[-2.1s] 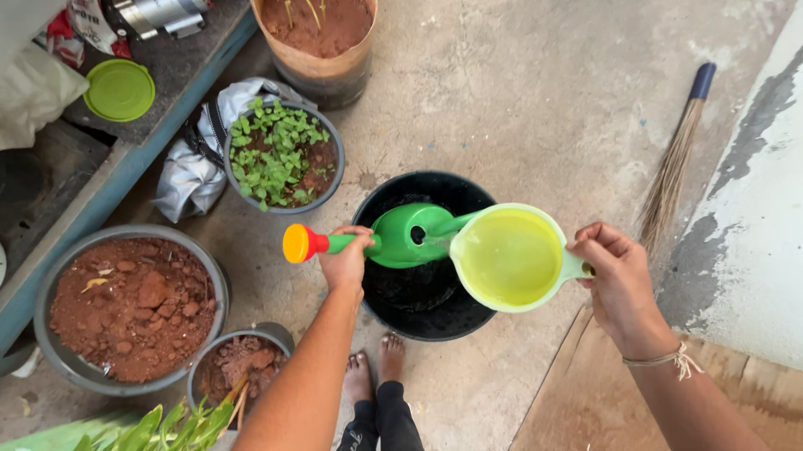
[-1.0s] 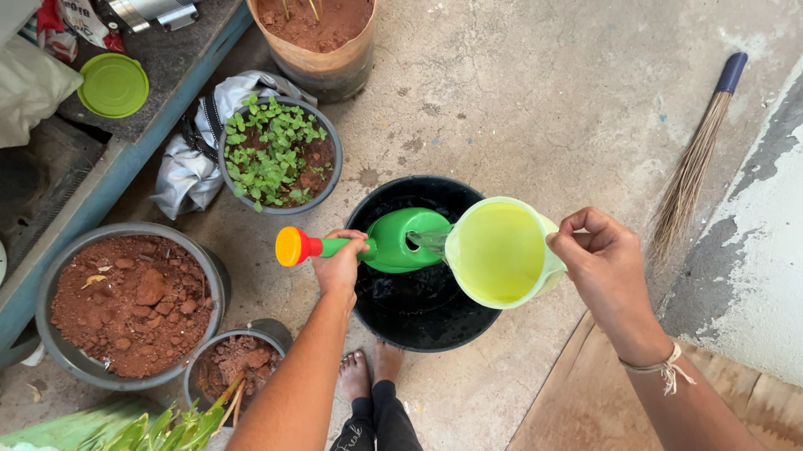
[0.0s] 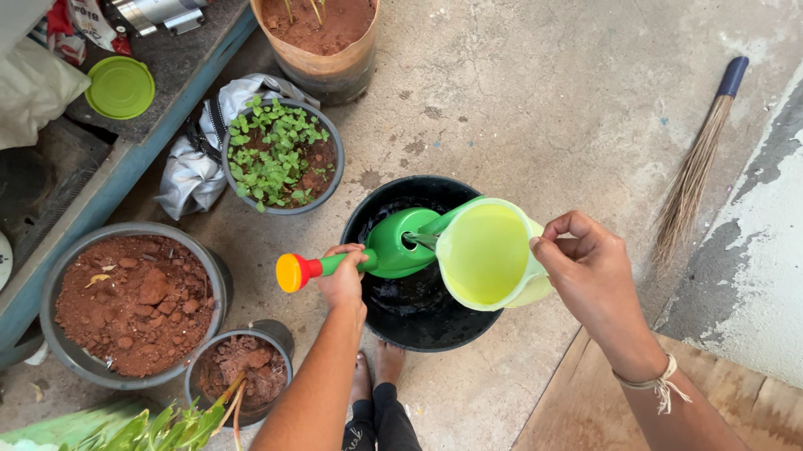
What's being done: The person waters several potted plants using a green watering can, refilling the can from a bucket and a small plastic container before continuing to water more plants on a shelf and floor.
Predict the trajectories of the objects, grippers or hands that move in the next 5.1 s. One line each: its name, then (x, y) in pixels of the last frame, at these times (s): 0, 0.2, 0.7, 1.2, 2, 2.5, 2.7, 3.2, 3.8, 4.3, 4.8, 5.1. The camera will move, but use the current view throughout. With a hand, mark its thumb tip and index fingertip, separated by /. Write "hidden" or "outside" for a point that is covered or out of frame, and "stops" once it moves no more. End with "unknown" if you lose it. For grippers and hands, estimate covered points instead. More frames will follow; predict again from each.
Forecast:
green watering can: (394, 244) (394, 245) (396, 247) (396, 247) (391, 252) (384, 253) (382, 250) (386, 243) (377, 258) stops
light green plastic mug: (491, 254) (494, 256) (494, 255) (492, 256) (500, 243) (454, 285) (455, 257) (429, 295) (456, 255) (445, 254) stops
left hand: (362, 256)/(355, 251) (363, 256)/(355, 252) (365, 256)/(357, 251) (367, 256)/(361, 250) (359, 264)/(352, 259) (353, 281)/(341, 277) (353, 285)/(341, 282) (346, 285)/(332, 281) (350, 289)/(337, 284) (359, 285)/(347, 280) stops
right hand: (537, 240)/(542, 247) (535, 240)/(541, 245) (527, 241)/(536, 244) (510, 239)/(524, 234) (457, 259)/(468, 255) (449, 302)/(444, 273) (436, 300)/(432, 284) (449, 266)/(446, 273) (505, 248)/(506, 246) (487, 241)/(489, 238) (480, 238)/(482, 235) (477, 236)/(480, 234)

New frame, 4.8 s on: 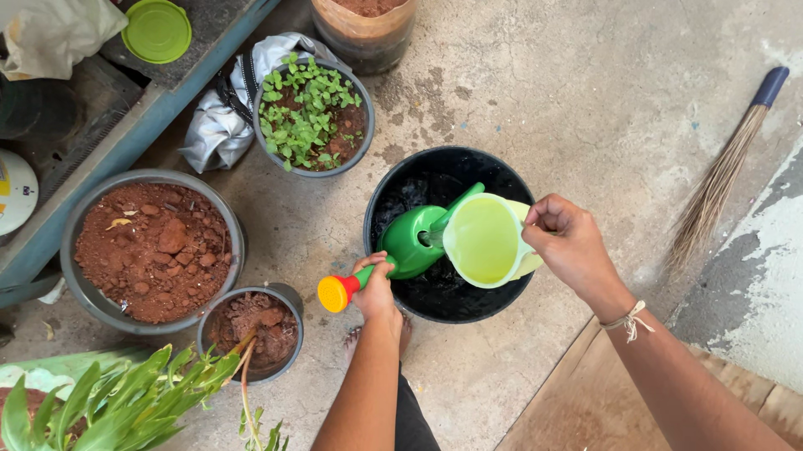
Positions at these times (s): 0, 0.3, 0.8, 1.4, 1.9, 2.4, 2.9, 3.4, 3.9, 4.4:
green watering can: (410, 244) (410, 242) (408, 242) (411, 243) (412, 245) (416, 243) (420, 242) (442, 220) (496, 132) outside
light green plastic mug: (488, 241) (490, 237) (484, 238) (486, 233) (490, 228) (484, 260) (459, 265) hidden hidden hidden
left hand: (390, 266)/(379, 261) (391, 265)/(380, 259) (393, 267)/(380, 260) (393, 269)/(381, 262) (395, 270)/(383, 263) (397, 268)/(385, 261) (391, 268)/(382, 259) (359, 204)/(343, 185) (381, 79)/(386, 70) outside
right hand: (526, 228)/(528, 225) (525, 225)/(529, 223) (507, 230)/(511, 223) (486, 233)/(489, 223) (473, 245)/(473, 233) (498, 248)/(503, 215) (483, 230)/(476, 215) (509, 250)/(507, 240) unknown

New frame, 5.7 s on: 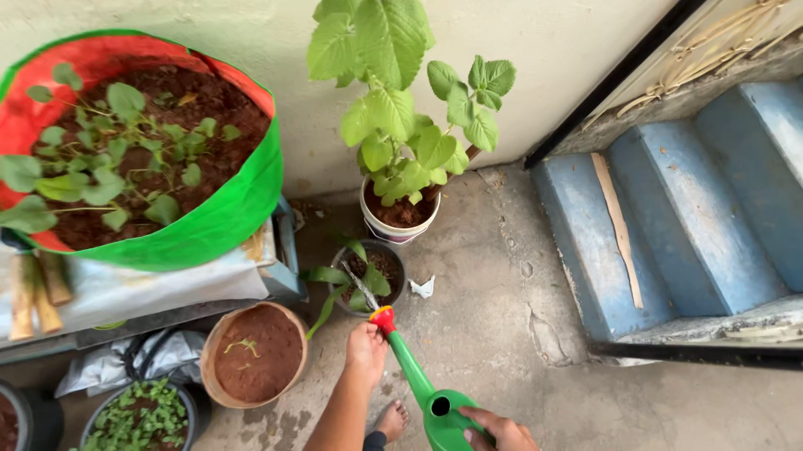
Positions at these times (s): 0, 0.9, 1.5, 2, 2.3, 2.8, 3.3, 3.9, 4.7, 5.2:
green watering can: (447, 417) (488, 341) (503, 316) (505, 322) (501, 327) (512, 317) (504, 322) (519, 324) (532, 320) (533, 326)
left hand: (373, 326)/(379, 324) (370, 273)/(364, 267) (337, 273)/(333, 267) (347, 255)/(348, 250) (340, 260)/(339, 254) (332, 262)/(331, 256) (324, 265)/(323, 259) (330, 283)/(309, 250) (341, 299)/(335, 265) (340, 299)/(335, 268)
right hand: (471, 430)/(465, 405) (478, 319)/(468, 310) (496, 298)/(486, 290) (499, 296)/(489, 290) (494, 300)/(481, 293) (506, 297)/(493, 289) (496, 304)/(483, 298) (511, 309)/(500, 304) (525, 303)/(509, 296) (530, 312)/(517, 306)

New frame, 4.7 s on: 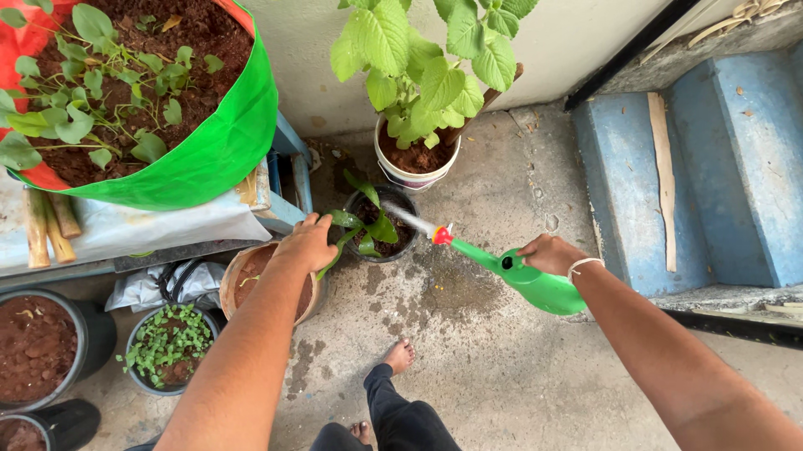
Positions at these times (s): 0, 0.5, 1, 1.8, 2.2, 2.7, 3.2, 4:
green watering can: (534, 282) (535, 288) (536, 271) (314, 76) (334, 62) outside outside outside
left hand: (331, 250)/(327, 214) (330, 249)/(327, 217) (288, 200)/(295, 168) (63, 204)/(81, 181) outside (10, 148)/(17, 125) (24, 120)/(30, 97) (50, 125)/(58, 111)
right hand: (529, 264)/(514, 255) (534, 274)/(522, 266) (559, 255)/(561, 255) outside outside outside outside outside

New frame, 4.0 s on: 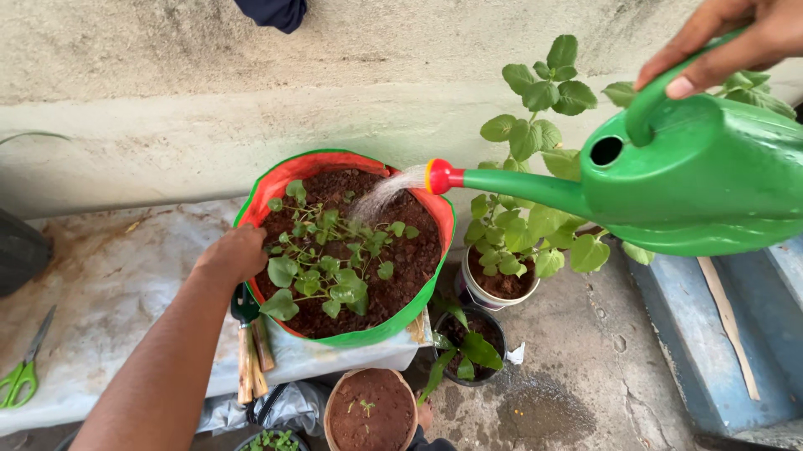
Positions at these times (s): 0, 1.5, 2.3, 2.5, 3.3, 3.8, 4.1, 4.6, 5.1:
green watering can: (678, 179) (626, 220) (732, 198) (721, 208) (621, 149) (567, 150) (642, 152) (704, 222) (707, 238)
left hand: (260, 255)/(261, 242) (252, 274)/(258, 265) (334, 235)/(339, 219) (332, 239)/(339, 222) (300, 256)/(306, 235) (288, 260)/(288, 240) (302, 255)/(304, 236) (329, 247)/(334, 229) (423, 340)/(426, 305)
right hand: (678, 96)/(648, 84) (602, 173)/(571, 166) (734, 134)/(706, 120) (725, 136)/(700, 121) (575, 77)/(567, 67) (520, 73)/(512, 64) (591, 82)/(581, 73) (676, 171)/(645, 164) (682, 203)/(650, 194)

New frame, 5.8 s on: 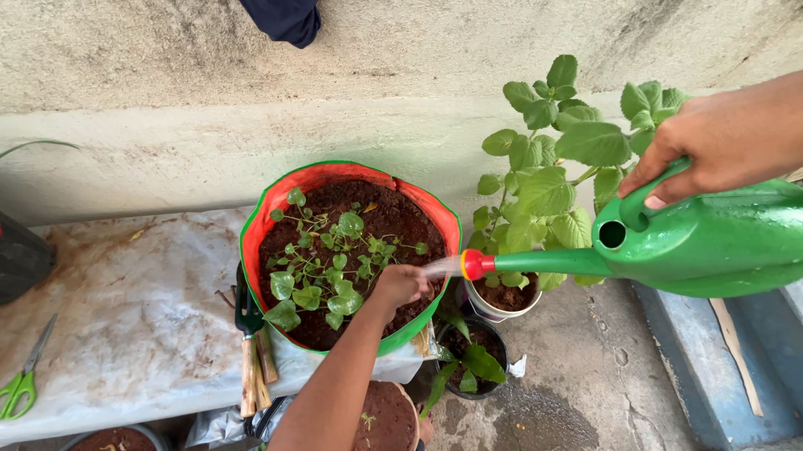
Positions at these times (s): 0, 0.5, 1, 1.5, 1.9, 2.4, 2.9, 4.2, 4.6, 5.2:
green watering can: (690, 244) (688, 239) (677, 200) (722, 238) outside outside outside outside outside (675, 308)
left hand: (424, 283)/(427, 277) (399, 288)/(393, 277) (334, 240)/(340, 225) (356, 203)/(361, 201) (381, 221)/(387, 185) (525, 254)/(493, 256) (527, 282)/(502, 285) (589, 244)/(557, 240) (558, 311)/(535, 310) (553, 351)/(527, 344)
right hand: (656, 209)/(627, 198) (652, 208)/(627, 198) (645, 131)/(627, 119) (713, 128)/(683, 112) outside outside outside outside outside (647, 276)/(636, 270)

